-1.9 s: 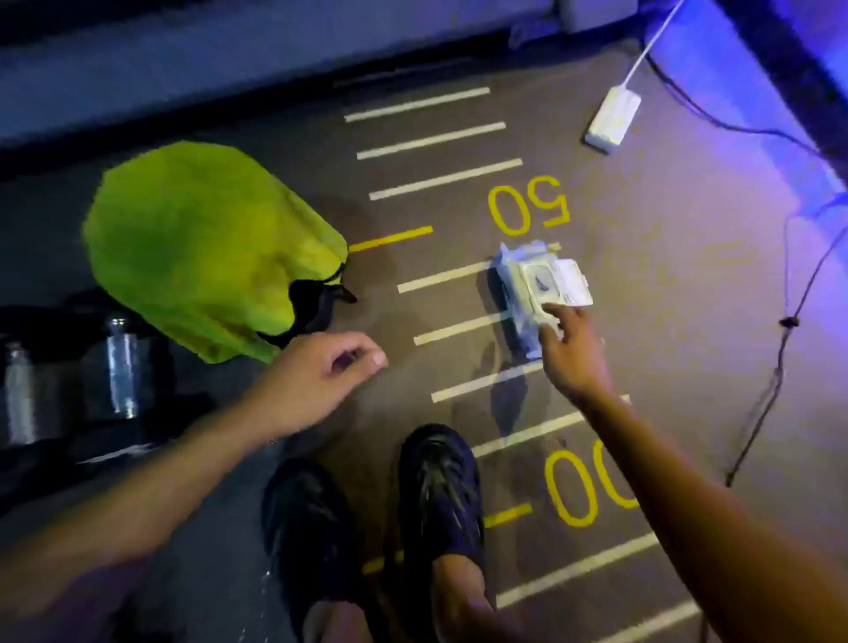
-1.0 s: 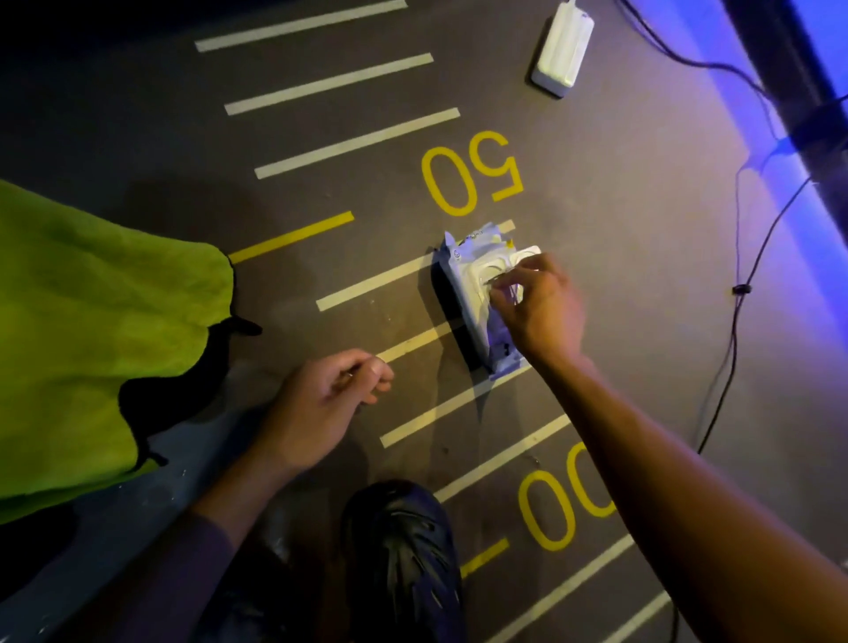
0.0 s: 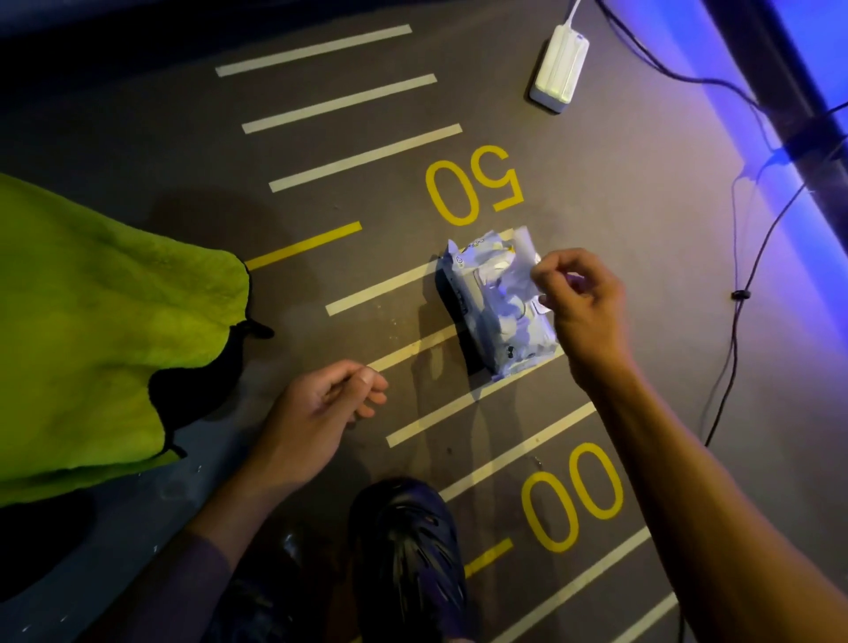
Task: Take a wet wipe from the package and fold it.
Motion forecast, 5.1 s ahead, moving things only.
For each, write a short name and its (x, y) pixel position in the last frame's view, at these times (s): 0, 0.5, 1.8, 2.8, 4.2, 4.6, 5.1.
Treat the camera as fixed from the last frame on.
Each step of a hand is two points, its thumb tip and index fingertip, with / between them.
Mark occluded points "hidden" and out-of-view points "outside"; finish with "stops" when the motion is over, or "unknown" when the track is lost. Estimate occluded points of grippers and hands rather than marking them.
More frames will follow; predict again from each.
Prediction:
white wet wipe: (521, 272) (367, 416) outside outside outside outside outside
left hand: (366, 375)/(384, 387) (296, 393)/(327, 388) outside outside outside outside outside
right hand: (535, 272)/(537, 273) (407, 389)/(412, 392) outside/(202, 606) (180, 560)/(97, 618) (146, 619)/(139, 628) (135, 641)/(136, 618) (161, 641)/(142, 617)

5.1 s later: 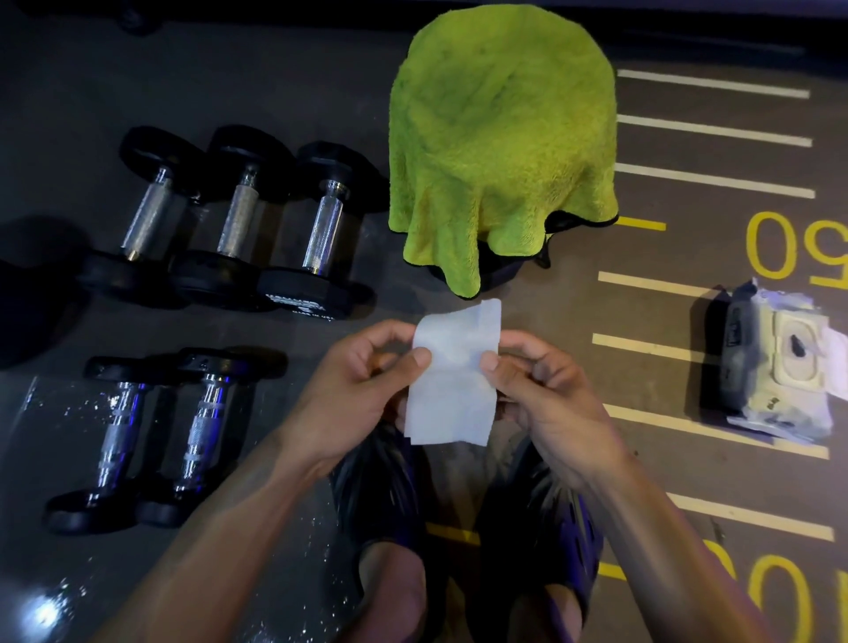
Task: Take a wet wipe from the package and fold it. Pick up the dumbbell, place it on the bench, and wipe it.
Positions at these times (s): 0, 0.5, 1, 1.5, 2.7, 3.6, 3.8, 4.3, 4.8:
white wet wipe: (454, 375) (439, 358) (425, 289) (435, 263) (767, 83) outside outside (527, 13) outside
black dumbbell with chrome handle: (323, 233) (323, 233) (323, 233) (325, 242) outside outside outside outside outside
left hand: (426, 352)/(435, 349) (419, 345)/(429, 359) (330, 249)/(331, 232) (337, 198)/(340, 215) outside outside unknown
right hand: (486, 362)/(471, 344) (447, 348)/(435, 325) (431, 281)/(421, 286) (455, 247)/(476, 293) (835, 53)/(757, 96) outside/(562, 61) outside/(591, 33) (517, 63)/(483, 66) (561, 6)/outside

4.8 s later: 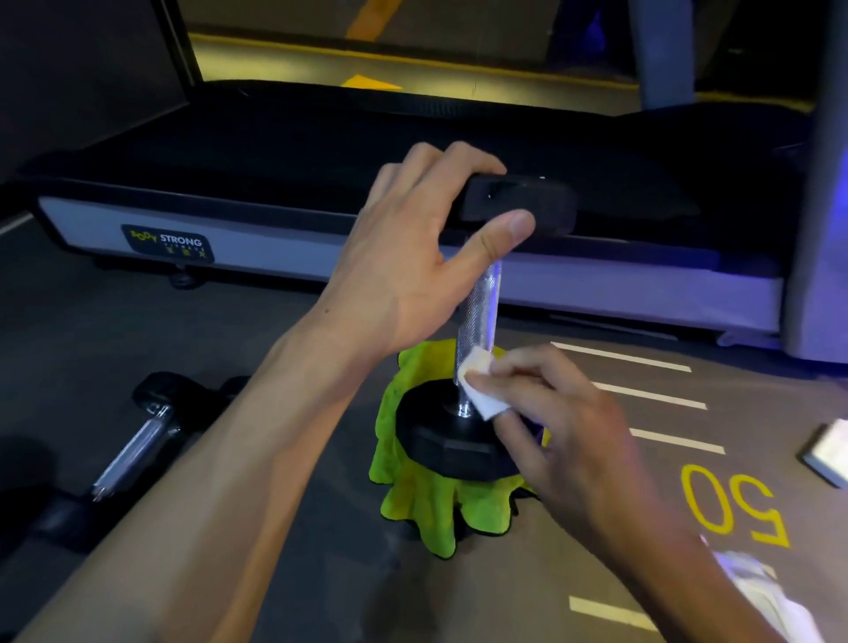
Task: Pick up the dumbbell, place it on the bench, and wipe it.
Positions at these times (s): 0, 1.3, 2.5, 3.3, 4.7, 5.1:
white wet wipe: (480, 381) (482, 298) (479, 300) (489, 277) (505, 357) (459, 395)
left hand: (519, 211)/(496, 177) (466, 167)/(504, 167) (468, 162)/(502, 163) (472, 163)/(505, 163) (449, 169)/(492, 172) (438, 174)/(480, 178)
right hand: (504, 402)/(470, 376) (503, 321)/(462, 301) (501, 334)/(467, 288) (489, 295)/(468, 272) (536, 374)/(494, 356) (486, 407)/(448, 404)

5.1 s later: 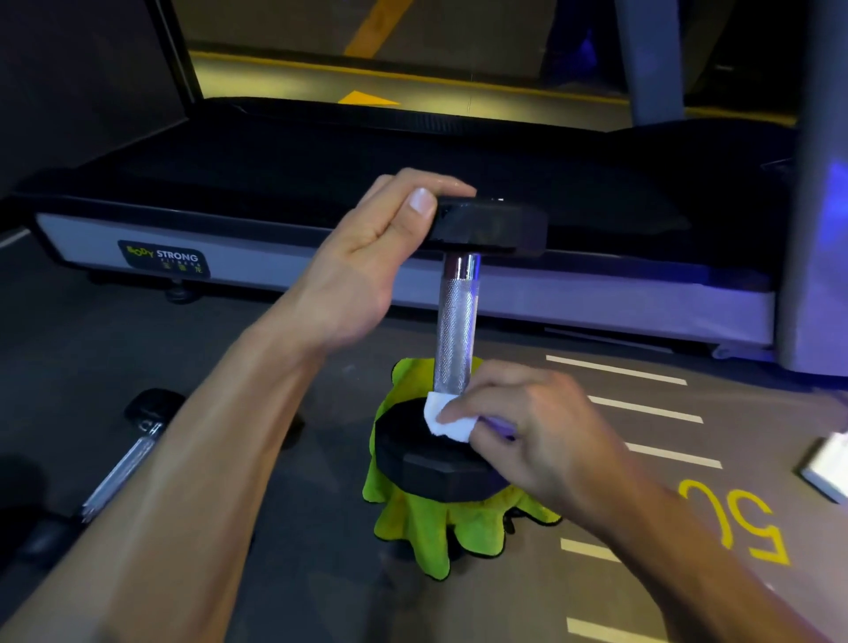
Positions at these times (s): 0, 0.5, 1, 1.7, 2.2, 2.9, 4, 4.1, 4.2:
white wet wipe: (450, 416) (452, 342) (446, 337) (461, 299) (463, 342) hidden (510, 397) (455, 427) (453, 425)
left hand: (426, 200)/(469, 203) (423, 198)/(471, 200) (419, 198)/(462, 199) (448, 192)/(488, 194) (464, 210)/(482, 197) (492, 217)/(502, 200) (449, 218)/(481, 208) (445, 211)/(477, 198) (445, 210)/(478, 198)
right hand: (477, 428)/(439, 425) (474, 353)/(451, 339) (473, 354)/(448, 331) (484, 323)/(464, 282) (500, 365)/(466, 327) (436, 418)/(407, 403) (516, 411)/(491, 402) (494, 437)/(458, 432) (481, 434)/(446, 434)

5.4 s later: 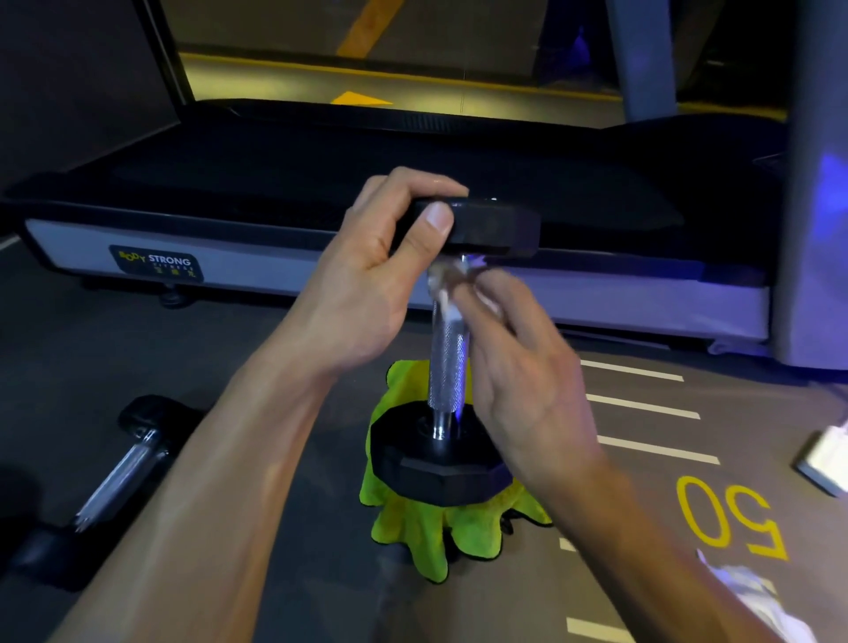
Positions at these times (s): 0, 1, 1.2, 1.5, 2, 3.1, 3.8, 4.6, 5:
white wet wipe: (453, 282) (439, 420) (432, 420) (468, 424) (447, 434) (450, 335) (446, 340) (466, 449) (463, 326)
black dumbbell with chrome handle: (449, 346) (449, 344) (451, 344) (455, 354) (452, 355) (443, 349) (440, 346) (486, 364) (483, 357)
left hand: (441, 208)/(466, 194) (446, 214)/(463, 197) (451, 215)/(465, 195) (450, 219)/(474, 204) (438, 220)/(464, 206) (424, 211)/(446, 198) (429, 205)/(439, 196) (487, 253)/(465, 227) (476, 243)/(461, 218)
right hand: (471, 337)/(453, 286) (472, 454)/(437, 417) (423, 457)/(418, 437) (483, 439)/(457, 446) (469, 443)/(426, 443) (469, 383)/(439, 333) (455, 397)/(440, 333) (466, 453)/(454, 442) (471, 330)/(480, 334)

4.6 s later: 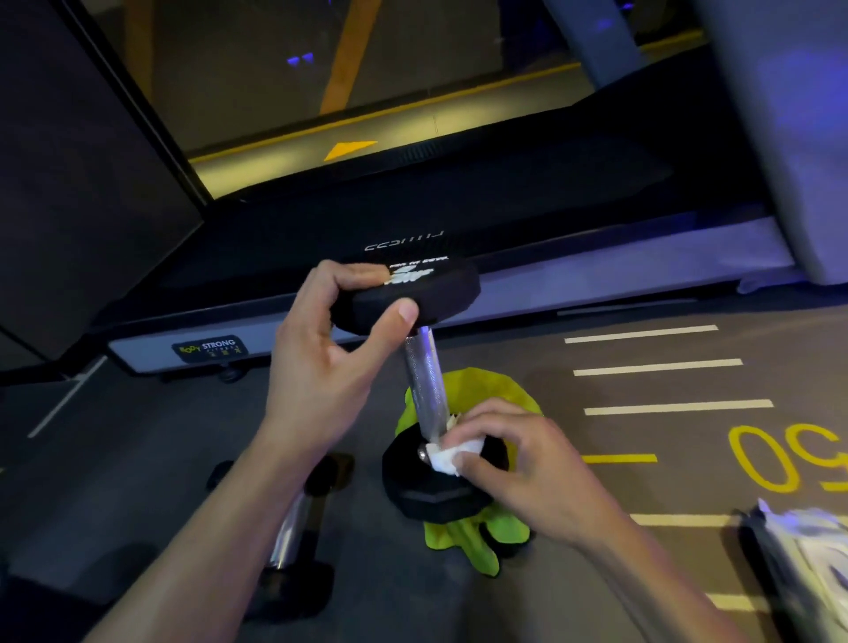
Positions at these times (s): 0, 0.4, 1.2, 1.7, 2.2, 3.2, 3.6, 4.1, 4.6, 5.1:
white wet wipe: (453, 452) (420, 354) (399, 341) (460, 331) (450, 335) (471, 336) (477, 333) (465, 345) (456, 333) (424, 351)
black dumbbell with chrome handle: (427, 384) (431, 378) (415, 373) (425, 371) (428, 370) (435, 367) stops
left hand: (402, 301)/(385, 285) (399, 292)/(384, 276) (388, 283)/(371, 272) (395, 281)/(380, 270) (399, 277)/(382, 268) (410, 273)/(397, 261) stops
right hand: (454, 455)/(441, 448) (428, 354)/(435, 357) (425, 358)/(414, 333) (465, 309)/(467, 319) (443, 313)/(445, 322) (466, 296)/(491, 312) (480, 299)/(488, 318) (452, 307)/(459, 315) (452, 298)/(461, 310) (437, 329)/(435, 317)

